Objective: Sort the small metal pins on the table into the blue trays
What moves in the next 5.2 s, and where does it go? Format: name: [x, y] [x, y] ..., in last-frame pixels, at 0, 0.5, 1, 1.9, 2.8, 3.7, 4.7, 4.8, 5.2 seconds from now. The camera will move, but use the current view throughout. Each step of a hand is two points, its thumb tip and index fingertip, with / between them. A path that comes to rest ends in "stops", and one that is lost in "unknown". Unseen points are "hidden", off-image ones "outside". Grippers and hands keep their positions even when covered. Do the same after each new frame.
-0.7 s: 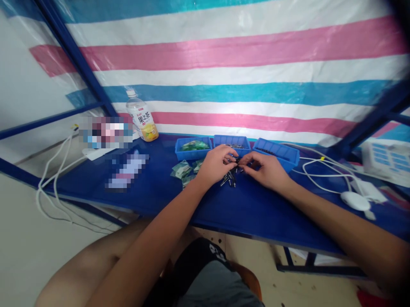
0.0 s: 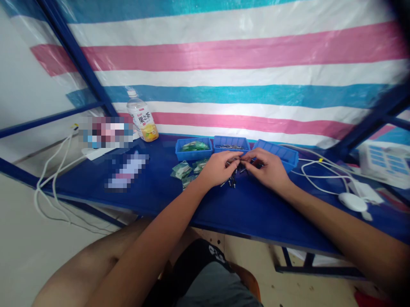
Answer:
left hand: [238, 162]/[246, 155] [236, 164]/[240, 160] [236, 165]/[237, 163] [237, 164]/[234, 156] [235, 155]/[233, 146] [233, 154]/[232, 146] [237, 158]/[238, 152] [238, 160]/[241, 154] [238, 162]/[245, 157]
right hand: [245, 163]/[242, 161] [245, 163]/[240, 157] [245, 164]/[236, 157] [243, 164]/[241, 163] [256, 147]/[252, 155] [238, 176]/[231, 174] [248, 163]/[245, 157] [246, 162]/[245, 160] [245, 162]/[244, 161]

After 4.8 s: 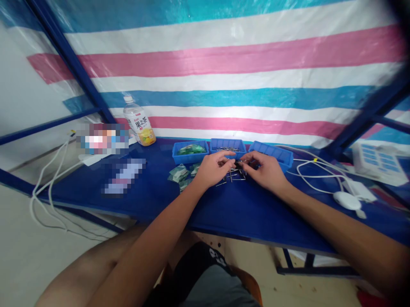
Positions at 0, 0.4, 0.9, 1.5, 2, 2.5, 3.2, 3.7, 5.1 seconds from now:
left hand: [234, 162]/[237, 156] [235, 164]/[241, 159] [231, 158]/[229, 154] [235, 164]/[233, 157] [236, 162]/[236, 154] [235, 165]/[239, 158] [236, 166]/[234, 156] [237, 166]/[234, 155] [227, 157]/[228, 154]
right hand: [242, 164]/[242, 162] [241, 164]/[240, 163] [241, 166]/[236, 163] [241, 167]/[240, 164] [245, 169]/[237, 157] [240, 168]/[235, 164] [242, 168]/[241, 167] [240, 170]/[240, 164] [231, 178]/[224, 174]

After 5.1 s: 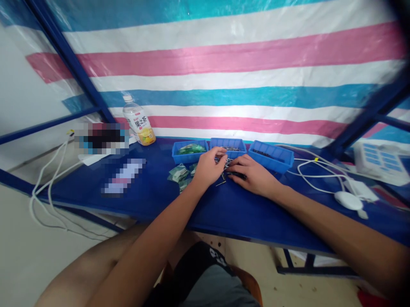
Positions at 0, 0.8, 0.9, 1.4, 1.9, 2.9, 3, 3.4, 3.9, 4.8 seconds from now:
left hand: [227, 157]/[228, 153] [228, 157]/[231, 155] [229, 159]/[236, 154] [231, 160]/[233, 157] [234, 165]/[233, 162] [233, 167]/[242, 161] [234, 166]/[241, 160] [232, 163]/[231, 162] [233, 165]/[235, 157] [237, 165]/[242, 160]
right hand: [232, 178]/[224, 174] [241, 162]/[238, 157] [242, 162]/[239, 157] [241, 165]/[239, 157] [241, 167]/[238, 168] [243, 166]/[240, 165] [242, 166]/[240, 164] [241, 165]/[239, 160] [243, 166]/[238, 164] [245, 166]/[241, 163]

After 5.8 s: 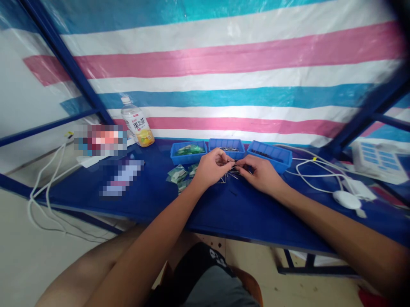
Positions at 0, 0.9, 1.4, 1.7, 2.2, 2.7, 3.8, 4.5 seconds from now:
left hand: [234, 165]/[225, 163] [227, 158]/[226, 158] [226, 157]/[225, 157] [226, 157]/[225, 157] [226, 158]/[226, 158] [226, 158]/[227, 158] [232, 162]/[232, 161] [232, 167]/[232, 165]
right hand: [239, 169]/[235, 168] [229, 180]/[226, 171] [230, 184]/[221, 168] [236, 181]/[227, 169] [239, 176]/[232, 176] [242, 168]/[237, 168] [241, 170]/[235, 169] [240, 170]/[234, 167]

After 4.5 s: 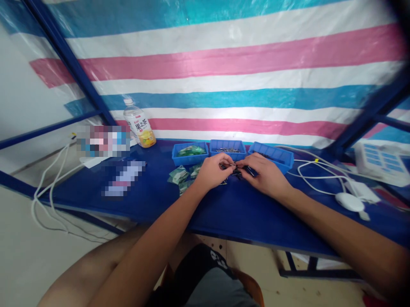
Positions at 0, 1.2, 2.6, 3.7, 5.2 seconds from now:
left hand: [234, 168]/[233, 166] [237, 169]/[240, 160] [236, 167]/[242, 161] [235, 165]/[234, 158] [229, 156]/[227, 150]

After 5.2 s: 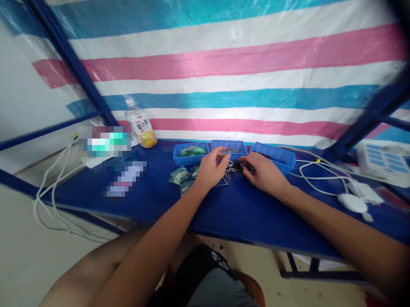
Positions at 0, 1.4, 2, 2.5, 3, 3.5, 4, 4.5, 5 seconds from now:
left hand: [230, 156]/[229, 150] [239, 163]/[240, 164] [237, 165]/[239, 160] [235, 168]/[236, 167] [239, 170]/[239, 162] [239, 167]/[241, 159] [236, 167]/[240, 164] [237, 168]/[235, 165] [238, 164]/[234, 159]
right hand: [244, 167]/[236, 163] [247, 168]/[239, 156] [241, 171]/[239, 167] [245, 167]/[241, 165] [243, 174]/[239, 172] [246, 169]/[243, 165] [242, 171]/[238, 167] [245, 169]/[241, 169] [241, 171]/[239, 173]

